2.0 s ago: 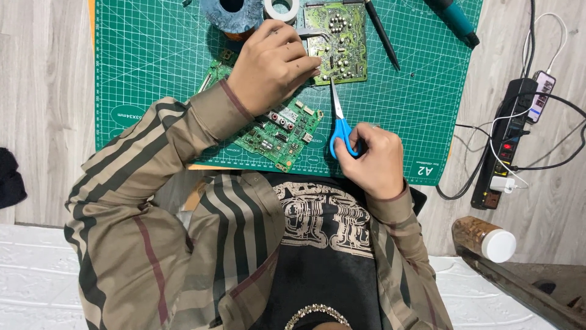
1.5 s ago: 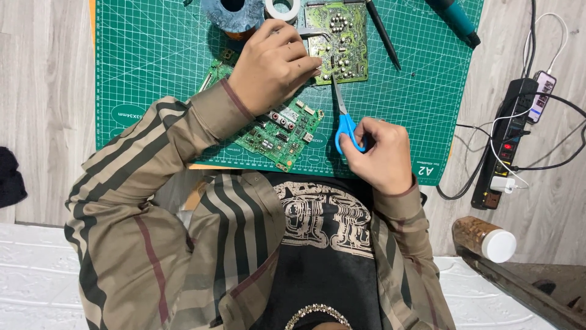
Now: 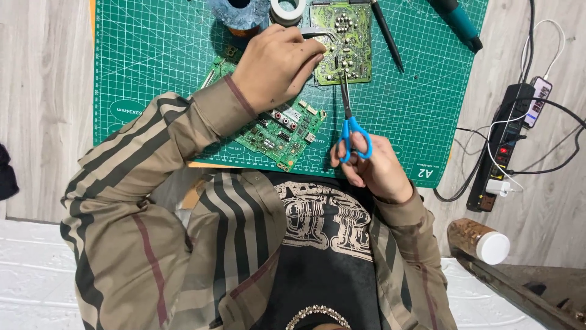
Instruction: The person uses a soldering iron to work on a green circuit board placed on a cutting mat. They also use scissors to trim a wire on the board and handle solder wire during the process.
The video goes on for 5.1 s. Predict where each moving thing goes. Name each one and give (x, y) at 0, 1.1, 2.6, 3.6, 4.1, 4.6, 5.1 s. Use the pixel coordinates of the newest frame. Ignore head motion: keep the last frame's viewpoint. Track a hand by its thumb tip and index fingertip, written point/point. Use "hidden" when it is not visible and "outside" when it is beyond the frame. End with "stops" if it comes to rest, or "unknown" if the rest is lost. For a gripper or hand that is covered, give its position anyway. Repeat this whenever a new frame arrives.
blue-handled scissors: (350, 122) (338, 120) (375, 109) (368, 106) (359, 115) (360, 115) (423, 37)
left hand: (319, 57)/(319, 49) (320, 60)/(320, 52) (320, 58)/(320, 50) (318, 60)/(319, 51) (319, 60)/(320, 50) (318, 60)/(319, 50) (317, 50)/(326, 35)
right hand: (355, 134)/(341, 158) (343, 129)/(332, 156) (382, 126)/(396, 130) (378, 123)/(392, 122) (374, 131)/(385, 140) (367, 133)/(384, 139) (424, 55)/(436, 62)

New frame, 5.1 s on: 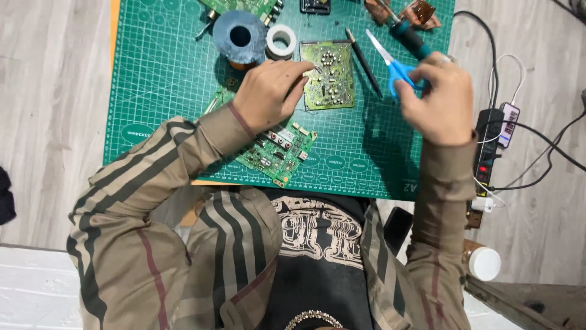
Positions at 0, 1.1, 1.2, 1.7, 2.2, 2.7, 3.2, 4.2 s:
blue-handled scissors: (394, 66) (371, 46) stops
teal soldering iron: (407, 37) (404, 33) (404, 32) (452, 11) outside outside (501, 5) (490, 13)
left hand: (306, 78)/(313, 66) (303, 89)/(308, 74) (302, 89)/(307, 72) (302, 86)/(305, 71) (301, 85)/(306, 71) (300, 86)/(306, 71) (301, 87)/(307, 72) (296, 82)/(296, 79)
right hand: (397, 80)/(408, 86) (413, 48)/(419, 37) (407, 51)/(420, 36) (458, 28)/(463, 18) (527, 15)/outside (516, 23)/(560, 7) (493, 16)/outside (506, 13)/(499, 5)

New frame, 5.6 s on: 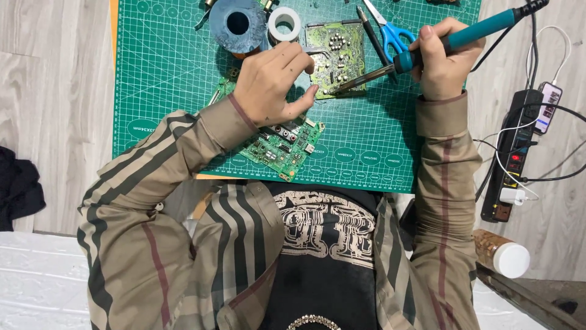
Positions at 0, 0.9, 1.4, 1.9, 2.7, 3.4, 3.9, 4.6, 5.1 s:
left hand: (318, 83)/(307, 73) (318, 82)/(306, 80) (318, 84)/(309, 74) (315, 76)/(309, 74) (316, 78)/(306, 78) (315, 87)/(301, 90) stops

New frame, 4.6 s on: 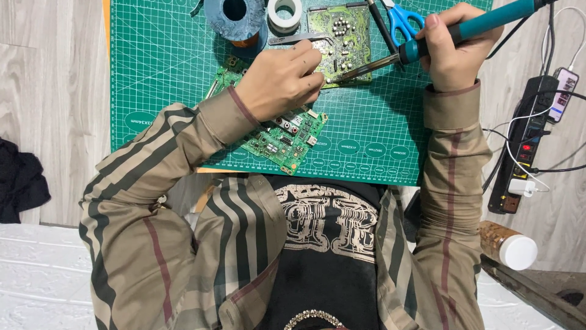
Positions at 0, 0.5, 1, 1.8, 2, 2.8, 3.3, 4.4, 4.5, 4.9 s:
left hand: (321, 73)/(304, 82) (319, 72)/(303, 84) (318, 72)/(302, 83) (320, 71)/(302, 83) (320, 71)/(302, 83) (319, 72)/(303, 83) (320, 72)/(302, 82) (316, 65)/(298, 73) stops

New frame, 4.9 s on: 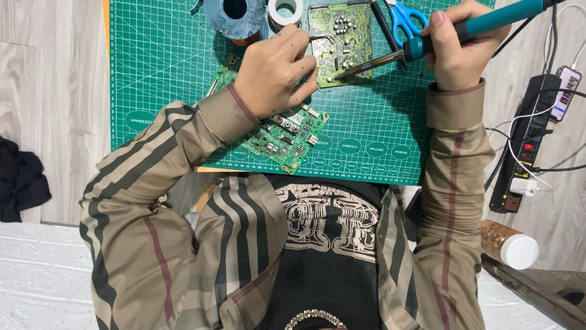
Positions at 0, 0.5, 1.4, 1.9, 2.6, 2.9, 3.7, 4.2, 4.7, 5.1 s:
teal soldering iron: (427, 45) (425, 46) (445, 44) (447, 42) (449, 41) (449, 41) (448, 41) (446, 42) (440, 43) (432, 44)
curved metal tweezers: (316, 37) (316, 37) (316, 37) (319, 38) (325, 55) (318, 81) (325, 77) stops
left hand: (317, 63)/(299, 69) (316, 57)/(302, 63) (306, 67)/(304, 62) (288, 42)/(313, 26) (317, 60)/(323, 46) (324, 83)/(332, 76) (303, 65)/(309, 72) (303, 66)/(312, 72) (306, 66)/(312, 70) (309, 71)/(315, 72)
right hand: (441, 15)/(436, 29) (438, 17)/(435, 30) (462, 9)/(454, 28) (465, 7)/(460, 25) (469, 6)/(459, 29) (468, 7)/(473, 16) (468, 10)/(496, 4) (463, 10)/(489, 5) (455, 10)/(482, 3) (449, 11)/(449, 24)

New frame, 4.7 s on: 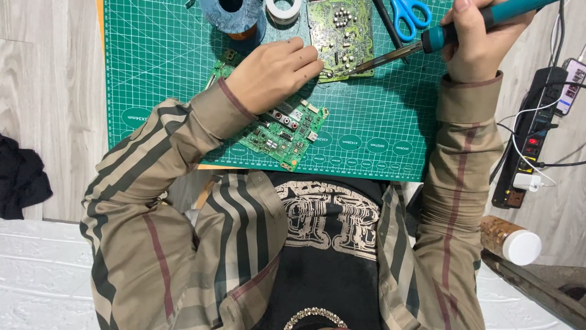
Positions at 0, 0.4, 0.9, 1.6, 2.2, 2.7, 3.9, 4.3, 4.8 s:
teal soldering iron: (444, 35) (437, 36) (432, 35) (426, 34) (422, 23) (425, 24) (429, 23) (428, 23) (435, 21)
left hand: (306, 60)/(312, 64) (309, 65)/(315, 66) (312, 66)/(317, 66) (313, 68)/(316, 68) (314, 70)/(318, 68) (314, 69)/(320, 64) (312, 62)/(317, 63) stops
right hand: (461, 0)/outside (455, 1)/(454, 15) (451, 3)/(463, 1) (439, 5)/outside outside/(436, 9) outside/(432, 17) outside/(437, 12) outside/(434, 11) outside/(447, 8)

